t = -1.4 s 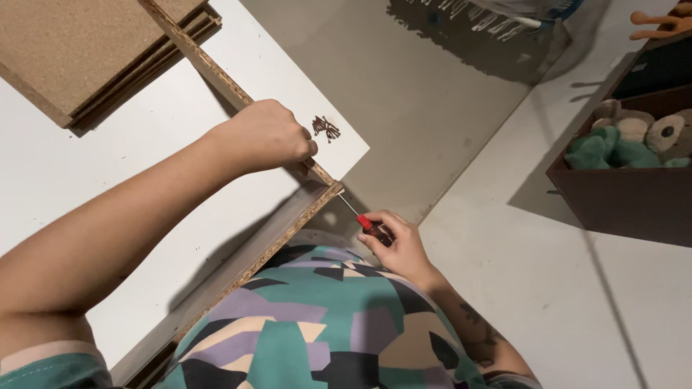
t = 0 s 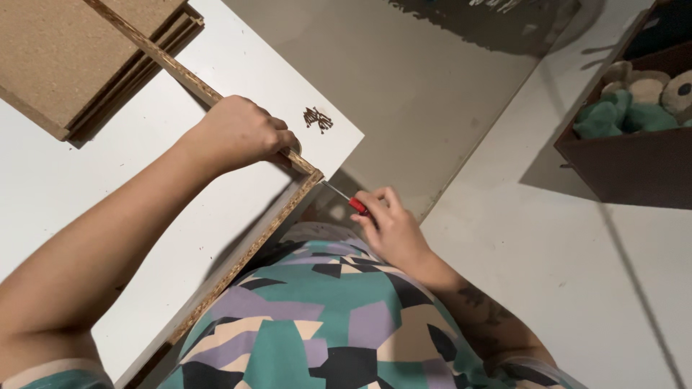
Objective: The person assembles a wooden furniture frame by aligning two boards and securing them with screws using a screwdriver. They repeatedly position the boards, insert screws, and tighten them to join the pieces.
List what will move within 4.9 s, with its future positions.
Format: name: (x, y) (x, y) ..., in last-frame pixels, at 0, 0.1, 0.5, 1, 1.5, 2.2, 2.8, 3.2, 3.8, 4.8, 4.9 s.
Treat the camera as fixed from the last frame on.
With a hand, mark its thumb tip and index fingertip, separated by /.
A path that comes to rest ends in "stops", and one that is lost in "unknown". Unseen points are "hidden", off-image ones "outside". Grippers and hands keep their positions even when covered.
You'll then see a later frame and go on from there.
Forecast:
right hand: (357, 219)/(361, 200) (351, 220)/(353, 201) (357, 221)/(349, 212) (359, 226)/(351, 215) (353, 220)/(354, 200) (350, 228)/(349, 210) (366, 212)/(344, 214) (357, 222)/(352, 203) (354, 222)/(357, 217) (358, 221)/(360, 207) (363, 221)/(355, 212)

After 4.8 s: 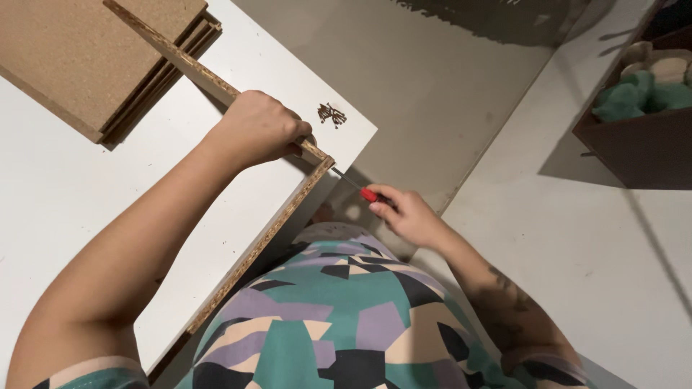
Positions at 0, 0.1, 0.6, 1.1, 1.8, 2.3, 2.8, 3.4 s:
red-handled screwdriver: (370, 196) (369, 201) (367, 198) (364, 207) (369, 209) (336, 120) (309, 123) (306, 151)
left hand: (293, 150)/(294, 137) (293, 152)/(294, 139) (293, 153)/(288, 139) (294, 154)/(289, 140) (276, 162)/(278, 149) (269, 180)/(290, 167) (256, 227)/(269, 197) (291, 206)/(281, 175)
right hand: (372, 215)/(373, 202) (377, 215)/(369, 206) (365, 215)/(363, 198) (374, 201)/(356, 208) (368, 209)/(373, 220) (319, 128)/(328, 123) (302, 133)/(309, 131) (300, 173)/(299, 171)

